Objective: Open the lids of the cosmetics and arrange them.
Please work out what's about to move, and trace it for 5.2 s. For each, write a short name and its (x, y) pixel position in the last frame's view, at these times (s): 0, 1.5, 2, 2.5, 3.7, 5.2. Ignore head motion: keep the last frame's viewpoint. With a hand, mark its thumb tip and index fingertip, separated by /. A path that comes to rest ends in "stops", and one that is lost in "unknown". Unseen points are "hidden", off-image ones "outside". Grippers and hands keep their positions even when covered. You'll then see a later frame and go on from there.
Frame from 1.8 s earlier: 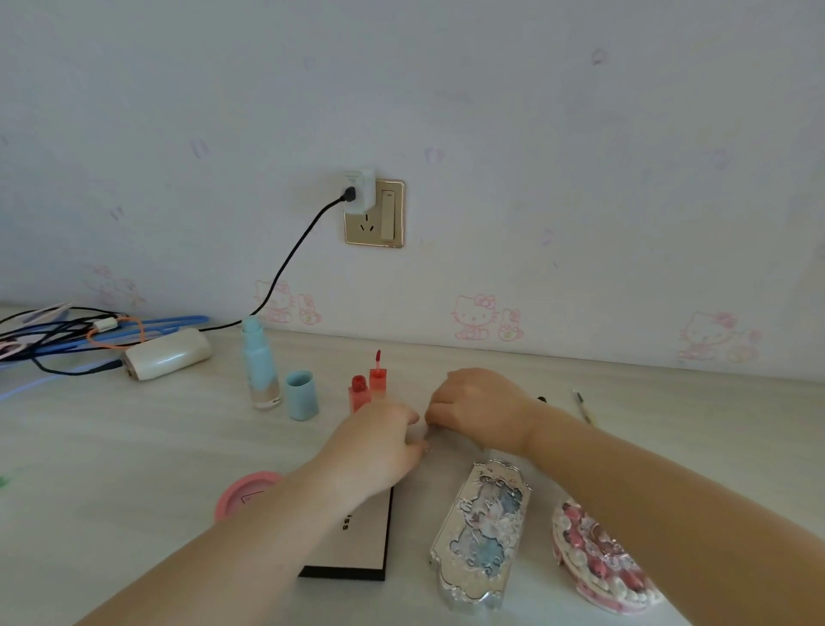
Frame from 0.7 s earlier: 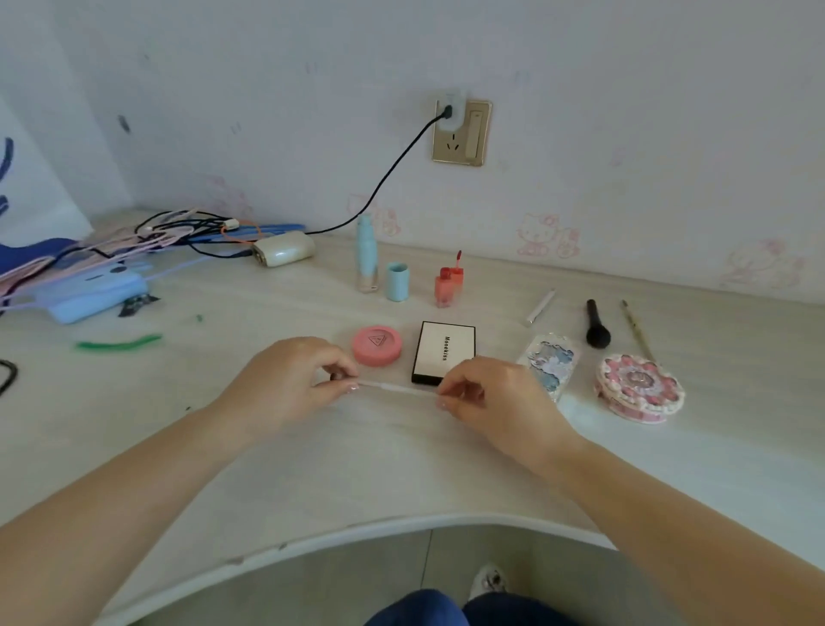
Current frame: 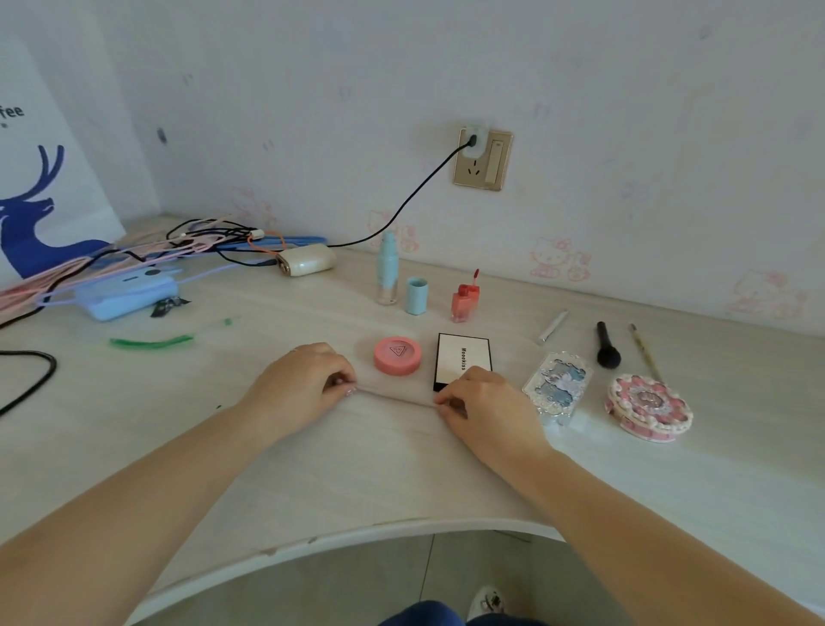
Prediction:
thin pink eyeshadow brush: (394, 396) hidden (379, 390) stops
white and silver makeup pen: (553, 325) (553, 320) (554, 278) (479, 291) (365, 371) (360, 404)
silver pen cap: hidden hidden hidden hidden (418, 365) (419, 416)
left hand: (351, 389)/(353, 385) (544, 322)/(542, 320) (557, 293)/(558, 276) (461, 311)/(469, 300) (369, 370)/(393, 354) (357, 410)/(371, 373)
right hand: (442, 397)/(432, 391) (571, 319)/(560, 316) (568, 314)/(558, 306) (507, 297)/(497, 295) (397, 358)/(399, 370) (434, 411)/(438, 395)

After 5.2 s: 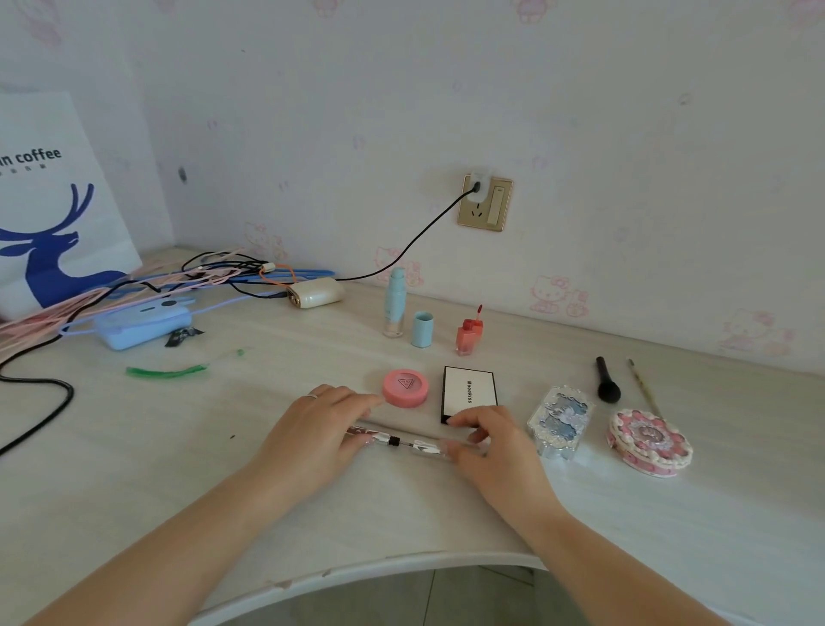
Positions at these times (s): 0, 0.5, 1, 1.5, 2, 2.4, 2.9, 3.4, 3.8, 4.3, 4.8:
black powder brush: (606, 381) (606, 381) (606, 381) (595, 367) (477, 385) (393, 470) (389, 461) stops
yellow eyebrow pencil: (644, 388) (644, 388) (644, 388) (644, 388) (644, 388) (644, 388) (644, 388) (644, 388) (644, 388) (657, 389) (669, 389)
left hand: (367, 442)/(382, 405) (503, 391)/(508, 377) (586, 360)/(606, 341) (581, 360)/(580, 360) (453, 390)/(457, 383) (362, 477)/(372, 462) (356, 467)/(364, 450) (423, 423)/(432, 410) (596, 376)/(600, 371) (649, 394)/(658, 390) (672, 377)/(668, 378)
right hand: (443, 443)/(447, 427) (601, 367)/(603, 364) (595, 369)/(624, 388) (600, 368)/(585, 359) (493, 397)/(499, 380) (423, 479)/(412, 463) (413, 471)/(409, 454) (511, 428)/(528, 390) (690, 411)/(709, 381) (647, 391)/(655, 366) (686, 391)/(678, 390)

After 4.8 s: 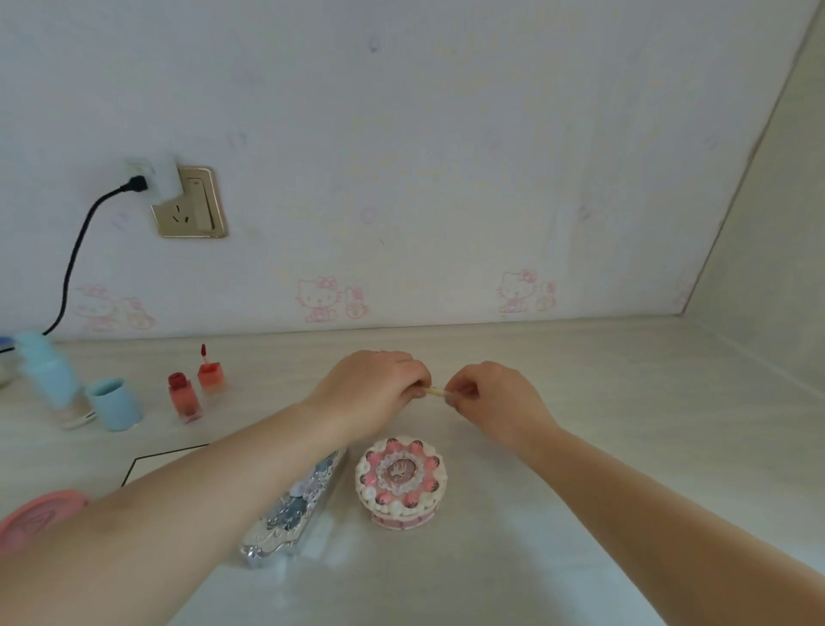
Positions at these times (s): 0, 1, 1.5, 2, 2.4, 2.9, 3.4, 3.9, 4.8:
yellow eyebrow pencil: (436, 391) outside outside outside outside outside stops
round pink blush compact: (39, 519) (39, 519) (39, 519) (39, 519) (39, 519) (39, 519) (39, 519) (0, 511) (140, 437)
left hand: (427, 382)/(429, 381) outside outside outside outside outside (24, 544)/(52, 463) (24, 538)/(19, 442) (50, 419)/(122, 436)
right hand: (448, 391)/(445, 389) outside outside outside outside outside (64, 568)/(108, 480) (44, 519)/(47, 479) (17, 474)/(87, 447)

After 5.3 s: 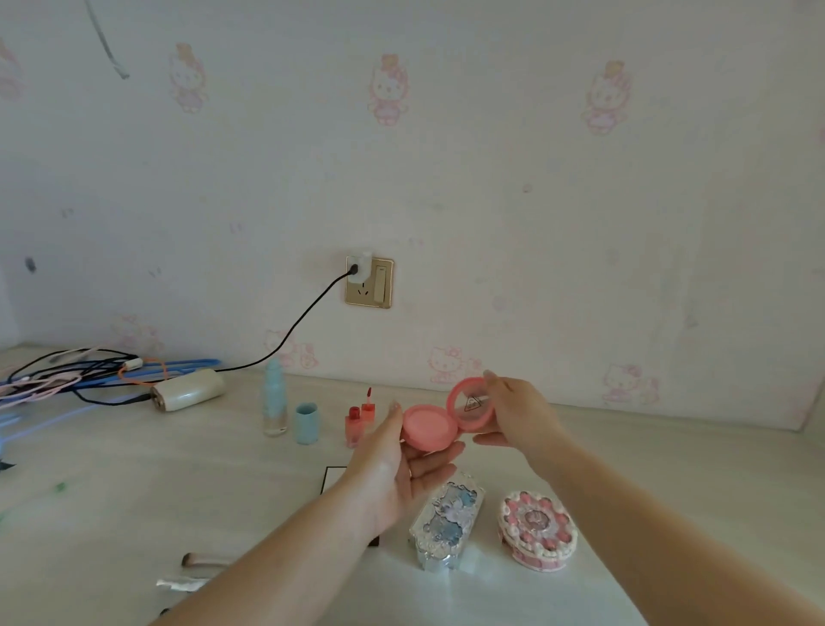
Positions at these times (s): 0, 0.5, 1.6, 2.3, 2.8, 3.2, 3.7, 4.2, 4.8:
round pink blush compact: (438, 422) (449, 423) (461, 433) stops
black and white contour palette: (339, 485) (339, 485) (339, 485) (342, 479) (339, 459) (406, 411) (542, 414) (583, 424) (565, 439)
left hand: (400, 401)/(438, 424) (418, 419)/(399, 401) (323, 424)/(327, 421) (327, 480)/(344, 468) (331, 433)/(343, 439) (403, 392)/(426, 404) (521, 391)/(543, 404) (528, 434)/(553, 424) (544, 437)/(532, 436)
right hand: (489, 377)/(464, 394) (488, 391)/(473, 407) (409, 409)/(410, 402) (324, 498)/(367, 475) (333, 454)/(339, 472) (393, 408)/(407, 438) (533, 399)/(511, 423) (615, 409)/(596, 413) (596, 432)/(582, 431)

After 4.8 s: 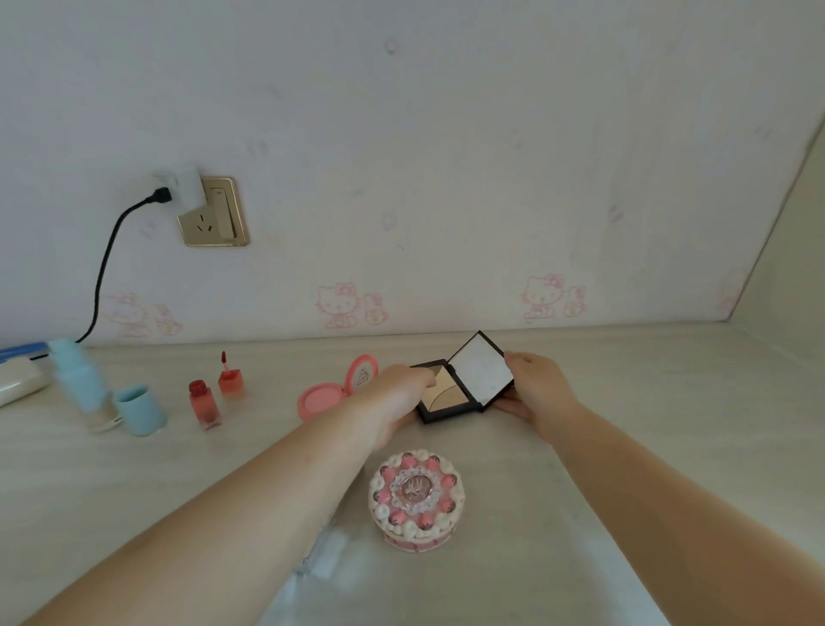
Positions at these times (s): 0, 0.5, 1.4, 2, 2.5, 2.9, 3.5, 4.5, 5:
ornate silver and blue eyeshadow palette: (317, 549) (317, 549) (310, 510) (197, 495) (186, 512) (234, 521) (280, 497) (288, 493) (288, 493)
left hand: (439, 381)/(431, 379) (422, 386)/(428, 378) (334, 560)/(321, 486) (169, 469)/(176, 428) (121, 455)/(195, 435) (169, 473)/(215, 489) (181, 474)/(196, 431) (286, 558)/(316, 547) (436, 592)/(409, 477)
right hand: (507, 362)/(489, 364) (502, 370)/(499, 381) (342, 502)/(293, 454) (200, 501)/(209, 432) (127, 467)/(196, 429) (241, 435)/(252, 474) (342, 450)/(320, 464) (434, 416)/(426, 421) (406, 529)/(418, 445)

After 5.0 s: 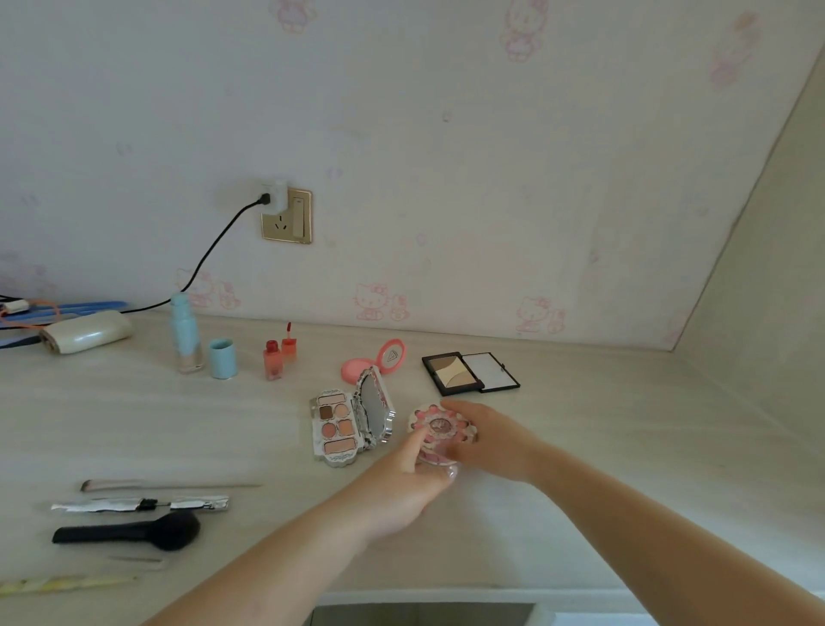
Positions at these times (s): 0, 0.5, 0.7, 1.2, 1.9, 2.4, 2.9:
pink cake-shaped powder compact: (441, 432) (464, 423) (466, 424) (495, 427) (486, 447) (485, 449) (471, 436)
left hand: (463, 464)/(442, 410) (471, 463)/(443, 389) (493, 448)/(451, 380) (464, 396)/(513, 401) (434, 413)/(497, 435) (442, 415)/(481, 437) (485, 438)/(470, 423)
right hand: (433, 449)/(439, 400) (438, 429)/(454, 398) (450, 413)/(456, 406) (469, 443)/(469, 376) (513, 361)/(493, 410) (547, 384)/(527, 403) (521, 388)/(507, 406)

